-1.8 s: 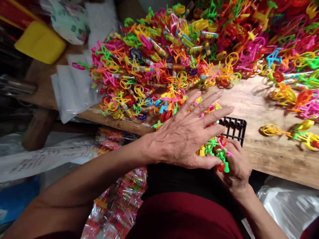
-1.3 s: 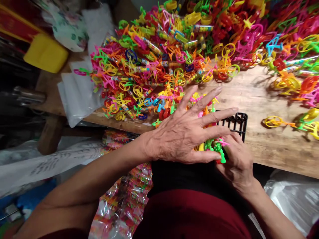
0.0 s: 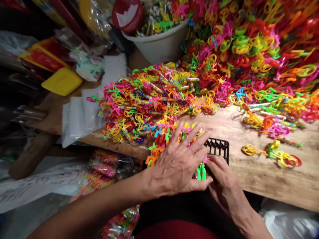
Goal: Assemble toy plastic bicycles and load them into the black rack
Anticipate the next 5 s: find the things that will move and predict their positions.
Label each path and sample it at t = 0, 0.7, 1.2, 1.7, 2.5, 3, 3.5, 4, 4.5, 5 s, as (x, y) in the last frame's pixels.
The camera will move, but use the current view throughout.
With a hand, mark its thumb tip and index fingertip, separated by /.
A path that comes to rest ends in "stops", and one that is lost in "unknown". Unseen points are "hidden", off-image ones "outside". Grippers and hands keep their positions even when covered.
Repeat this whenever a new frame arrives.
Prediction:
green toy bicycle with red wheel: (203, 171) (195, 165) stops
orange toy bicycle with red wheels and pink handlebar: hidden hidden (223, 141) (230, 148) (223, 147) (208, 131) (206, 135) (202, 141) (201, 140) (200, 139)
orange toy bicycle with yellow wheels: (209, 103) (209, 103) (209, 103) (209, 103) (209, 103) (209, 103) (209, 103) (209, 103) (209, 103) (212, 94)
left hand: (212, 177)/(206, 151) (201, 169)/(197, 148) (201, 168)/(205, 143) (202, 170)/(207, 134) (205, 175)/(207, 133) (202, 168)/(206, 131) (200, 168)/(209, 130) (201, 166)/(208, 130) (203, 168)/(209, 136) (202, 168)/(207, 134)
right hand: (209, 170)/(201, 161) (188, 107)/(190, 110) (229, 150)/(227, 143) (227, 157)/(221, 149) (217, 150)/(214, 145) (204, 136)/(202, 138) (205, 138)/(203, 143) (202, 140)/(198, 144) (215, 121)/(210, 120) (209, 108)/(204, 105)

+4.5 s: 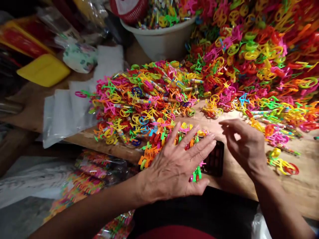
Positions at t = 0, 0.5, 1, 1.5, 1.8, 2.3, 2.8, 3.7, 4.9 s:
orange toy bicycle with yellow wheels: (213, 108) (215, 99) (243, 125) stops
pink toy bicycle with yellow wheel and green handlebar: hidden hidden hidden hidden hidden hidden hidden (225, 159) (212, 171)
left hand: (208, 178)/(215, 144) (206, 178)/(212, 142) (203, 170)/(206, 124) (203, 164)/(208, 132) (212, 169)/(219, 143) (207, 163)/(212, 144) (206, 159)/(218, 139) (207, 159)/(216, 139) (207, 163)/(217, 139)
right hand: (220, 128)/(214, 126) (212, 112)/(206, 109) (226, 129)/(217, 127) (207, 130)/(195, 127) (213, 128)/(203, 121) (203, 76)/(204, 82) (238, 139)/(235, 136) (237, 173)/(237, 168) (209, 171)/(211, 182)

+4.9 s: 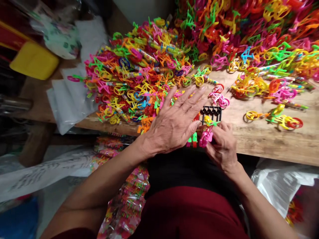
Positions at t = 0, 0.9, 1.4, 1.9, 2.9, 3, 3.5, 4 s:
pink toy bicycle with yellow wheel and green handlebar: (207, 132) (227, 129) (222, 155) (225, 108) stops
left hand: (201, 122)/(211, 99) (206, 142)/(212, 107) (199, 138)/(209, 107) (199, 139)/(211, 107) (199, 138)/(211, 106) stops
right hand: (205, 133)/(208, 143) (207, 133)/(207, 134) (217, 144)/(216, 136) (199, 136)/(196, 135) (196, 130)/(193, 127) (196, 130)/(193, 127) (193, 130)/(196, 129) (232, 128)/(239, 127)

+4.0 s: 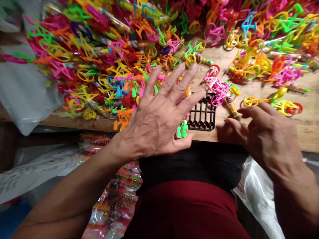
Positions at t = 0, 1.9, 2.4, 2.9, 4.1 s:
pink toy bicycle with yellow wheel and green handlebar: (223, 94) hidden (203, 131) (210, 133) (210, 127)

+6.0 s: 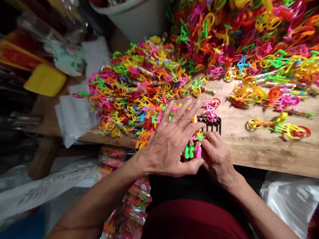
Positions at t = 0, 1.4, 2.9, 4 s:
green toy bicycle with yellow wheels: (199, 86) (198, 83) (207, 115) (200, 130)
left hand: (199, 157)/(205, 126) (203, 137)/(204, 102) (196, 112)/(206, 100) (205, 112)/(201, 114)
right hand: (200, 146)/(196, 147) (209, 88)/(207, 92) (207, 121)/(203, 126) (207, 124)/(200, 124)

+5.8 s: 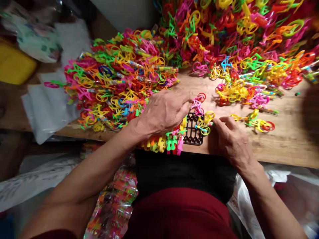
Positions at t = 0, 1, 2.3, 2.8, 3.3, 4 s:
yellow toy bicycle with blue handlebar: (205, 123) (220, 134) (195, 144) (188, 142) (188, 141) (187, 136)
left hand: (188, 103)/(191, 102) (191, 106)/(189, 105) (187, 105)/(195, 95) (184, 126)/(195, 110) (193, 139)/(192, 131) (192, 139)/(190, 131)
right hand: (221, 128)/(210, 121) (212, 141)/(212, 137) (192, 147)/(187, 140) (191, 143)/(185, 143) (193, 144)/(185, 144) (166, 68)/(169, 72)

